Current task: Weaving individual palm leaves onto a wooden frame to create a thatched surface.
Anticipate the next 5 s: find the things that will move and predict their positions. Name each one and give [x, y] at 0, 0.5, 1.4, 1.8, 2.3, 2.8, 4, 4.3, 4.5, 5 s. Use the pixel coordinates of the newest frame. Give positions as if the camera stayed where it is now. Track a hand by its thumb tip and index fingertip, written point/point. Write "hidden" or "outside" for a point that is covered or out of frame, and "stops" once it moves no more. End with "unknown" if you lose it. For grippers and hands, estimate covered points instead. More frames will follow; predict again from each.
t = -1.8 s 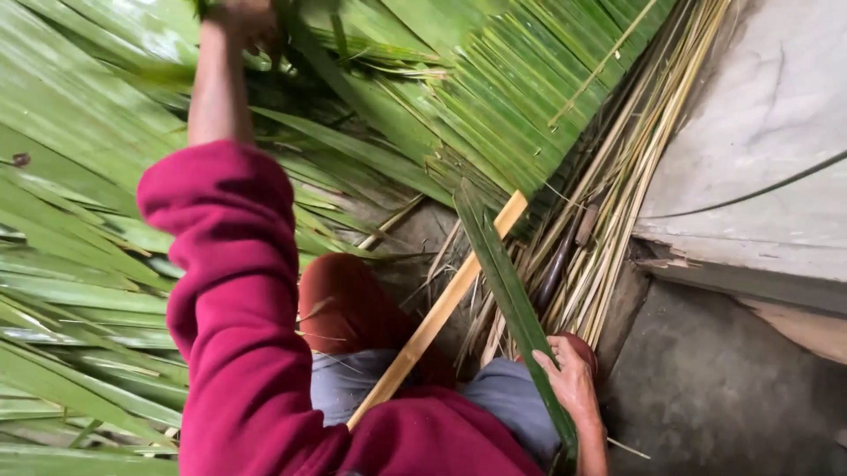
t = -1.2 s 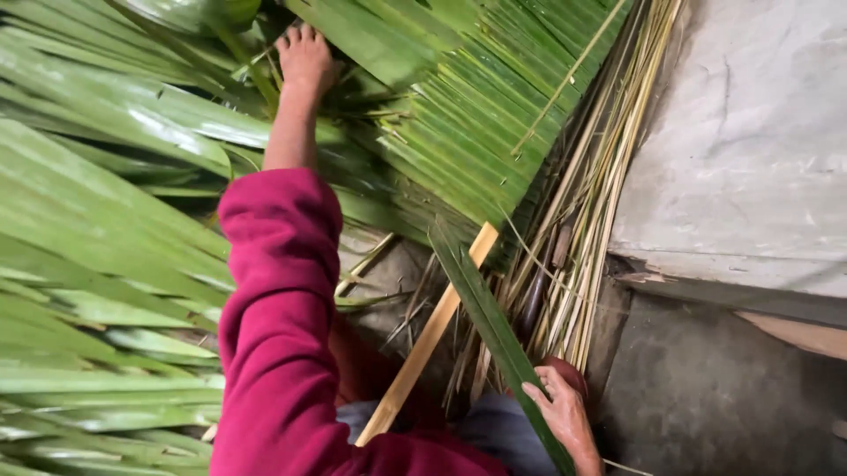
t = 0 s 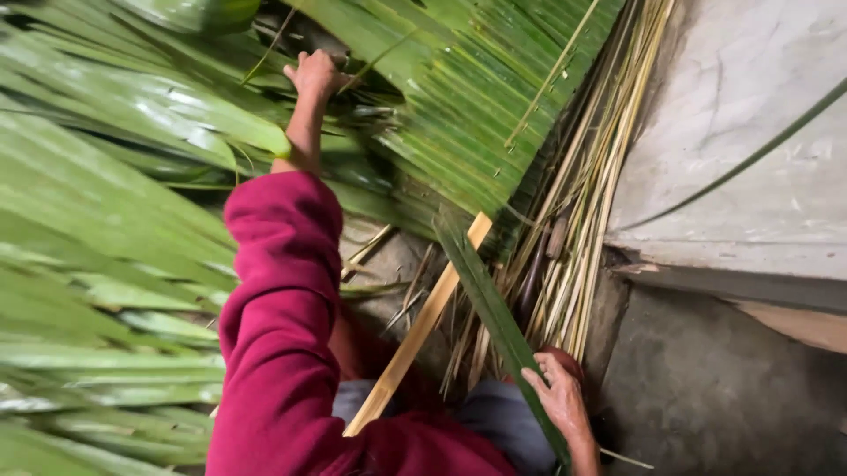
dark green folded palm leaf: [498, 328] [508, 347] [511, 380] [509, 382] [527, 400] [530, 398] [523, 391] [526, 355] [513, 304] [495, 272]
left hand: [350, 80]/[334, 71] [343, 142]/[325, 112] [541, 412]/[527, 394] [528, 417]/[529, 377] [522, 399]/[519, 391] [515, 390]/[513, 374] [514, 379]/[506, 370] [492, 331]/[486, 333] [473, 277]/[467, 290] [465, 251]/[462, 252]
right hand: [525, 377]/[534, 363] [540, 397]/[545, 372] [523, 419]/[543, 394] [520, 425]/[547, 400] [558, 430]/[571, 411] [557, 420]/[568, 403] [544, 414]/[551, 395] [537, 360]/[543, 343] [525, 312]/[531, 295] [506, 283]/[513, 267]

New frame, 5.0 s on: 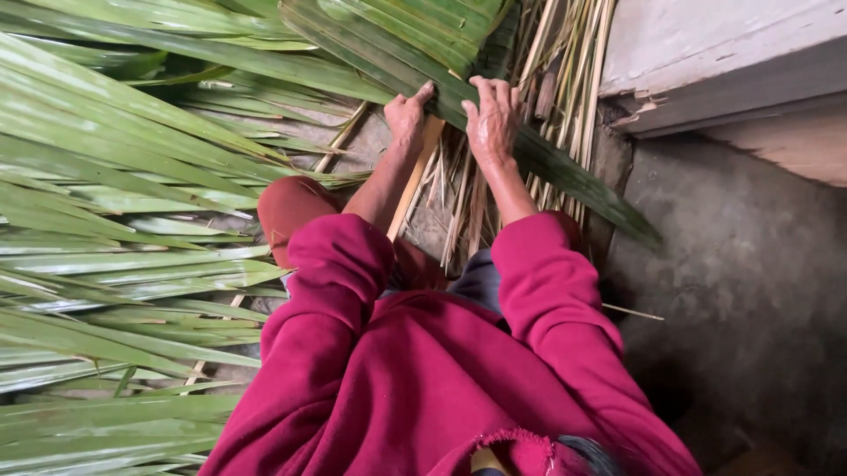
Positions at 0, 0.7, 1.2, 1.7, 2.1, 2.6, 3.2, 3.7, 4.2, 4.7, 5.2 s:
dark green folded palm leaf: [457, 103] [450, 107] [450, 99] [458, 106] [458, 124] [488, 122] [594, 149] [522, 201] [581, 148] [617, 166] [641, 179]
left hand: [425, 88]/[424, 95] [435, 90]/[427, 100] [420, 69]/[414, 91] [426, 74]/[423, 90] [431, 91]/[428, 98] [448, 165]/[457, 137] [482, 186]/[479, 173] [476, 190]/[470, 180] [475, 188]/[471, 179] [471, 186]/[464, 175] [465, 183]/[459, 173]
right hand: [467, 107]/[470, 85] [450, 113]/[454, 88] [452, 111]/[452, 84] [459, 128]/[478, 102] [470, 125]/[476, 112] [509, 180]/[511, 145] [549, 146]/[540, 167] [484, 191]/[489, 204] [547, 144]/[542, 147] [570, 188]/[600, 187] [619, 233]/[609, 226]

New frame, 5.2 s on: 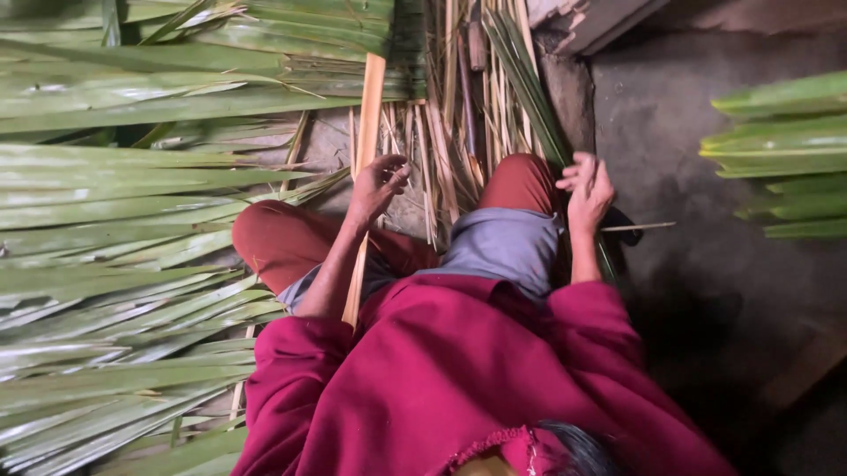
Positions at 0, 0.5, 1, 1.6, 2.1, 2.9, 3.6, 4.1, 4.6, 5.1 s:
glossy green palm leaf pair: hidden hidden hidden hidden hidden [624, 175] [624, 175] [624, 175] [624, 175] [603, 180]
left hand: [409, 168]/[402, 160] [404, 174]/[400, 165] [416, 174]/[413, 166] [411, 176]/[408, 170] [413, 185]/[412, 176] [408, 182]/[410, 177] [407, 181]/[410, 175] [406, 183]/[409, 178] [400, 180]/[405, 176] [400, 178]/[404, 172]
right hand: [581, 163]/[569, 158] [525, 178]/[527, 168] [524, 186]/[521, 177] [570, 182]/[569, 172] [561, 183]/[564, 175] [560, 188]/[568, 185] [561, 192]/[568, 188] [578, 181]/[602, 161] [565, 168]/[563, 124] [569, 165]/[569, 144]

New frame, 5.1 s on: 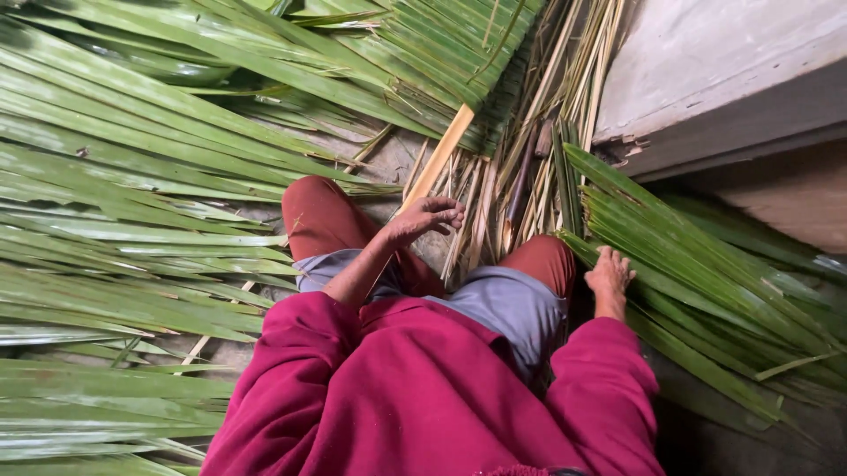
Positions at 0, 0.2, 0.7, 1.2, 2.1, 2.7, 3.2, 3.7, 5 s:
glossy green palm leaf pair: [642, 291] [642, 284] [610, 286] [413, 289] [273, 294] [298, 283] [372, 276] [418, 305] [564, 317]
green palm leaf with yellow midrib: [648, 299] [644, 293] [561, 242] [504, 237] [480, 219] [477, 226] [511, 260] [583, 264] [543, 202]
left hand: [458, 213]/[461, 209] [460, 211]/[463, 208] [491, 240]/[490, 214] [480, 199]/[475, 191] [441, 184]/[447, 172] [440, 189]/[437, 176] [455, 192]/[448, 186] [544, 217]/[534, 194] [515, 221]/[502, 208]
right hand: [592, 270]/[600, 252] [596, 265]/[605, 252] [518, 216]/[534, 187] [466, 200]/[488, 157] [500, 213]/[509, 200] [488, 226]/[487, 212] [525, 223]/[541, 211] [561, 229]/[594, 213] [569, 259]/[575, 267]

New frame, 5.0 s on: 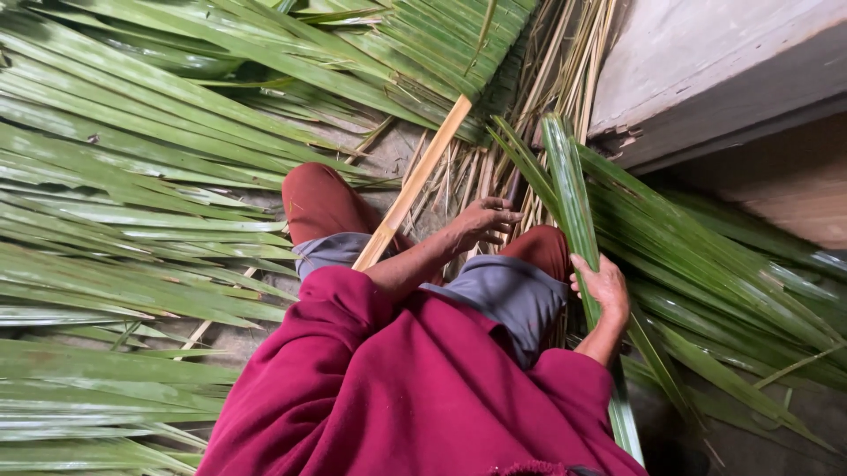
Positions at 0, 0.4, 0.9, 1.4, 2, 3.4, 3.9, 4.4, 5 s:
glossy green palm leaf pair: [588, 264] [589, 260] [587, 249] [588, 245] [585, 242] [585, 238] [584, 238] [583, 234] [605, 251]
left hand: [522, 216]/[509, 206] [517, 214]/[509, 206] [516, 213]/[508, 207] [512, 211]/[508, 207] [509, 209]/[506, 206] [505, 206]/[504, 204] stops
right hand: [573, 257]/[578, 266] [579, 264]/[585, 273] [577, 263]/[601, 272] [579, 265]/[595, 271] [582, 270]/[594, 272] [581, 273]/[595, 272] [579, 273]/[591, 272] [581, 270]/[592, 271] [593, 262]/[603, 271]

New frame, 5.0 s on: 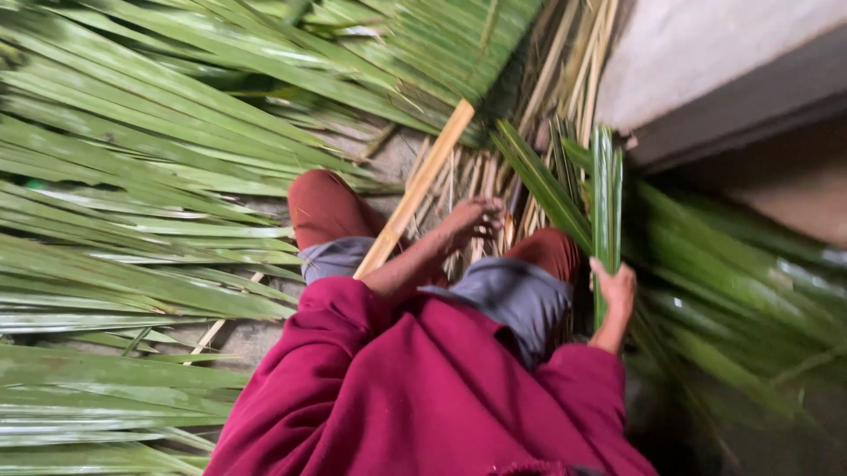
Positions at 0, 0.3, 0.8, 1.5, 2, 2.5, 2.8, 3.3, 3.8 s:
glossy green palm leaf pair: [606, 251] [609, 255] [600, 249] [598, 250] [597, 247] [602, 248] [578, 254] [523, 259] [543, 258]
left hand: [499, 208]/[501, 207] [498, 209]/[499, 206] [496, 208]/[496, 206] [497, 209]/[497, 207] [497, 207]/[498, 205] [498, 205]/[498, 205] [510, 207]/[503, 197] [505, 196]/[505, 185] [505, 200]/[507, 193]
right hand: [594, 263]/[605, 271] [592, 256]/[617, 258] [590, 261]/[602, 258] [589, 264]/[594, 262] [596, 260]/[603, 268] [604, 251]/[622, 252] [583, 243]/[592, 234] [545, 243]/[541, 244] [543, 236]/[562, 221]

